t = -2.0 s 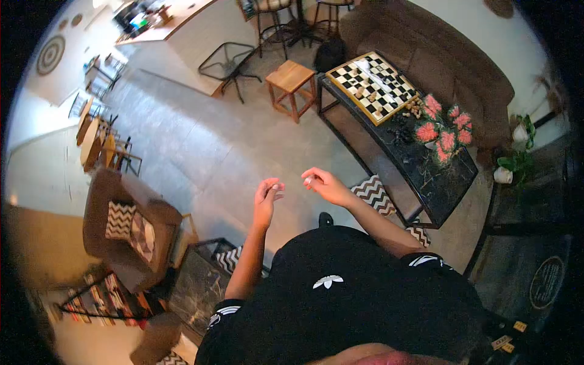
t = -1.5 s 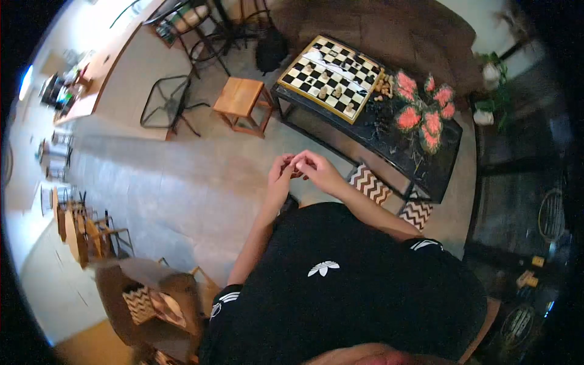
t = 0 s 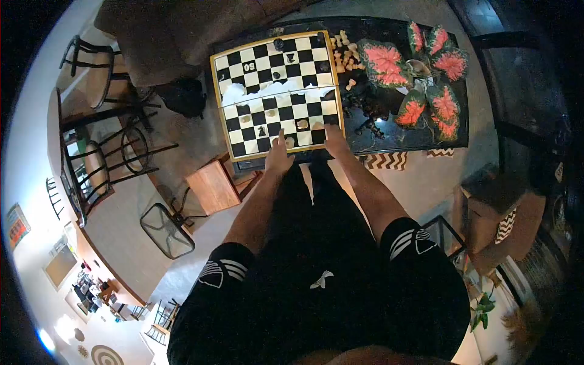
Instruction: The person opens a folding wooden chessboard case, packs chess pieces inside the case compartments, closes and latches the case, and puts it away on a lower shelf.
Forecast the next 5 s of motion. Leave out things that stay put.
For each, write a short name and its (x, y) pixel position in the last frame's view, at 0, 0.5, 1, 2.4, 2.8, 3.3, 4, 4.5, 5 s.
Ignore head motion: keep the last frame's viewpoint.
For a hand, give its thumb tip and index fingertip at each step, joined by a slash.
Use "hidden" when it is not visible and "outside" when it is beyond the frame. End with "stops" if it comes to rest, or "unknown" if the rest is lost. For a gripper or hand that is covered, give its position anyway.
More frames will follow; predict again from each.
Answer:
light wooden chess piece: (303, 124) (300, 123) (340, 122) hidden hidden hidden hidden hidden hidden
light wooden chess piece: (289, 142) (290, 138) (331, 117) hidden hidden hidden hidden hidden hidden
light wooden chess piece: (245, 120) (245, 120) (245, 120) (248, 122) (288, 124) hidden hidden hidden hidden
light wooden chess pawn: (271, 113) (271, 113) (271, 113) (266, 111) (293, 122) (353, 107) hidden hidden hidden
black chess pawn: (276, 76) (276, 76) (276, 76) (276, 76) (276, 76) (276, 76) (269, 64) (275, 57) (307, 53)
tall black chess piece: (278, 44) (278, 44) (278, 44) (278, 44) (278, 44) (278, 44) (278, 44) (277, 44) (312, 51)
left hand: (294, 155)/(281, 128) (293, 138)/(288, 111) (336, 120)/(332, 112) (250, 123)/(247, 115) (287, 122)/(289, 119) (334, 107)/(329, 99) (281, 74)/(269, 52) (284, 56)/(270, 41) (306, 55)/(313, 45)
right hand: (327, 138)/(325, 125) (305, 127)/(298, 112) (334, 120)/(338, 115) (267, 119)/(261, 111) (295, 123)/(293, 111) (347, 113)/(352, 106) (311, 55)/(323, 37) (314, 35)/(321, 32) (350, 71)/(365, 69)

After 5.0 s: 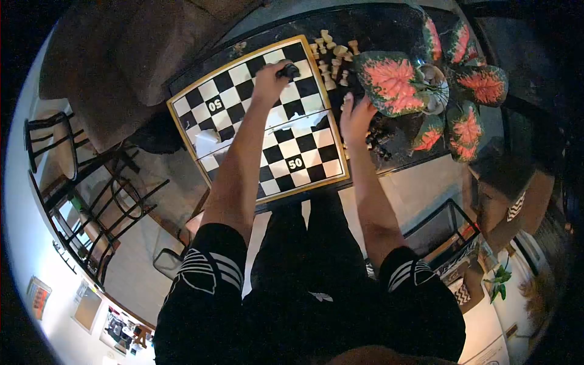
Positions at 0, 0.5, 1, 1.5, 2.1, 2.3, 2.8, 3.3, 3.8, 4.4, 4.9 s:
folding wooden chessboard case: (265, 126) (265, 126) (265, 126) (259, 127) (250, 144) (243, 160) (239, 208) (239, 227) (206, 229) (257, 216) (249, 210)
tall black chess piece: (291, 71) (348, 82) hidden hidden hidden hidden hidden hidden hidden hidden hidden
left hand: (285, 78)/(291, 63) (343, 90)/(353, 73) (345, 126)/(359, 94) (269, 212)/(263, 193) (253, 222)/(252, 216) (245, 236)/(241, 233) (227, 282)/(205, 277) (208, 307)/(194, 303) (182, 347)/(176, 338) (193, 260)/(199, 252) (202, 243)/(202, 238)
right hand: (347, 95)/(365, 88) (330, 145)/(338, 131) (319, 161)/(320, 143) (316, 187)/(309, 182) (319, 213)/(312, 210) (319, 232)/(312, 229) (341, 308)/(348, 318) (342, 237)/(350, 227) (325, 237)/(321, 205) (332, 227)/(337, 217) (322, 205)/(327, 191)

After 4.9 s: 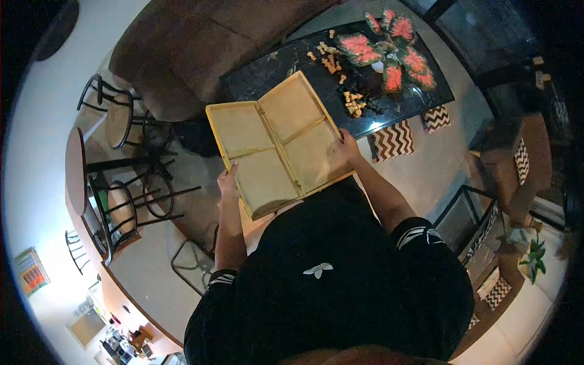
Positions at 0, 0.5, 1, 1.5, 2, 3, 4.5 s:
folding wooden chessboard case: (277, 146) (280, 125) (283, 120) (288, 119) stops
light wooden chess piece: hidden hidden (360, 116) (360, 116) (358, 115) (334, 126) (339, 131)
left hand: (235, 161)/(234, 163) (250, 145)/(251, 149) (246, 143)/(235, 148) (254, 145)/(241, 149) (315, 130)/(313, 121) (326, 126)/(325, 123) (299, 133)/(299, 128)
right hand: (335, 140)/(337, 130) (338, 125)/(336, 114) (340, 123)/(340, 112) (348, 123)/(348, 113) (358, 117)/(360, 109) (341, 122)/(340, 114) (351, 108)/(353, 104)

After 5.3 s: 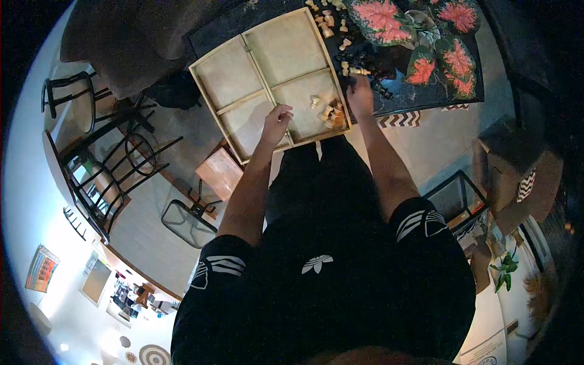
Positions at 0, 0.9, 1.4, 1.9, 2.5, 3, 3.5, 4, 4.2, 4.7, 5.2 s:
tall light wooden chess piece: (359, 72) (321, 98) (316, 100) stops
light wooden chess pawn: (345, 68) (345, 68) (343, 68) (326, 80) (315, 86) stops
tall black chess piece: hidden hidden hidden hidden (371, 87) (370, 88) (307, 59) (257, 44) stops
black chess pawn: hidden hidden hidden hidden hidden hidden hidden (358, 92) (358, 89) (306, 68) (277, 28)
left hand: (288, 115)/(291, 109) (290, 119)/(292, 111) (276, 115)/(277, 108) (280, 112)/(281, 105) (295, 112)/(297, 105) (295, 106)/(297, 99) (288, 110)/(291, 103) (291, 114)/(292, 107) (292, 113)/(294, 107) (287, 116)/(290, 109) (289, 120)/(292, 112)
right hand: (347, 88)/(353, 75) (325, 103)/(324, 90) (342, 70)/(343, 63) (324, 82)/(325, 72) (373, 88)/(381, 79) (370, 85)/(378, 81) (312, 53)/(316, 55) (364, 94)/(375, 88) (363, 94)/(371, 90) (317, 62)/(322, 58) (348, 62)/(345, 59)

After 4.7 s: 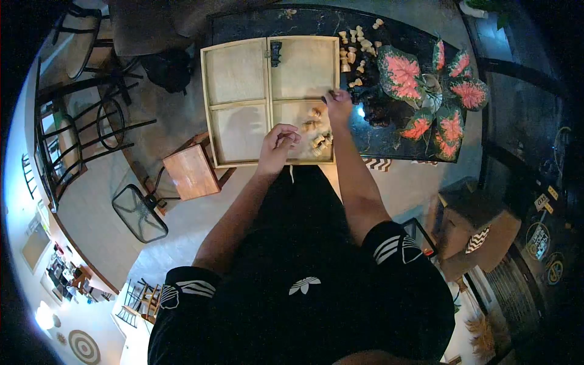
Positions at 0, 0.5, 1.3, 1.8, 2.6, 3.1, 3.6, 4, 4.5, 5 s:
black chess pawn: (327, 97) (320, 51) (320, 51) (320, 51) (320, 51) hidden hidden hidden hidden hidden
black chess pawn: hidden (342, 101) (327, 78) (322, 91) (322, 91) (322, 91) (322, 91) hidden hidden hidden
black chess piece: hidden hidden hidden hidden (356, 94) (318, 75) (315, 90) stops
black chess piece: hidden hidden hidden hidden hidden hidden (354, 119) (330, 86) (323, 76) (323, 76)
black chess pawn: hidden hidden hidden hidden hidden hidden hidden (352, 98) (351, 102) (323, 80)
left hand: (292, 135)/(296, 130) (292, 139)/(296, 133) (288, 133)/(290, 128) (338, 113)/(338, 111) (363, 97)/(357, 88) (326, 93)/(327, 77) (342, 123)/(342, 118) (331, 88)/(322, 79) (314, 81)/(293, 62) (317, 101)/(308, 84)
right hand: (325, 92)/(331, 90) (350, 100)/(348, 97) (327, 81)/(329, 85) (353, 117)/(355, 119) (340, 125)/(345, 126) (342, 125)/(346, 126) (344, 126)/(347, 125) (343, 126)/(347, 127) (353, 110)/(362, 106) (333, 84)/(335, 83)

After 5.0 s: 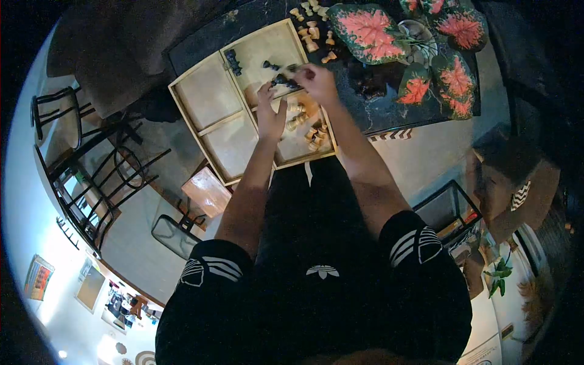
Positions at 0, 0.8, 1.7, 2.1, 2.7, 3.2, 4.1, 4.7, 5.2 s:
black chess pawn: hidden hidden (346, 60) (314, 40) stops
tall black chess piece: hidden hidden hidden hidden (362, 82) (289, 56) (270, 38) stops
black chess piece: hidden hidden hidden hidden hidden hidden (341, 82) (303, 61) (269, 47)
left hand: (286, 98)/(269, 83) (348, 77)/(356, 65) (322, 69)/(317, 58) (346, 79)/(340, 65) (363, 83)/(354, 75) (287, 63)/(280, 57) (349, 81)/(349, 72) (326, 56)/(324, 46) (363, 81)/(363, 68)
right hand: (297, 72)/(302, 69) (335, 104)/(338, 102) (335, 105)/(337, 104) (335, 106)/(338, 103) (335, 106)/(338, 99) (335, 106)/(338, 105) (335, 107)/(338, 101) (334, 106)/(338, 105) (333, 105)/(340, 97)

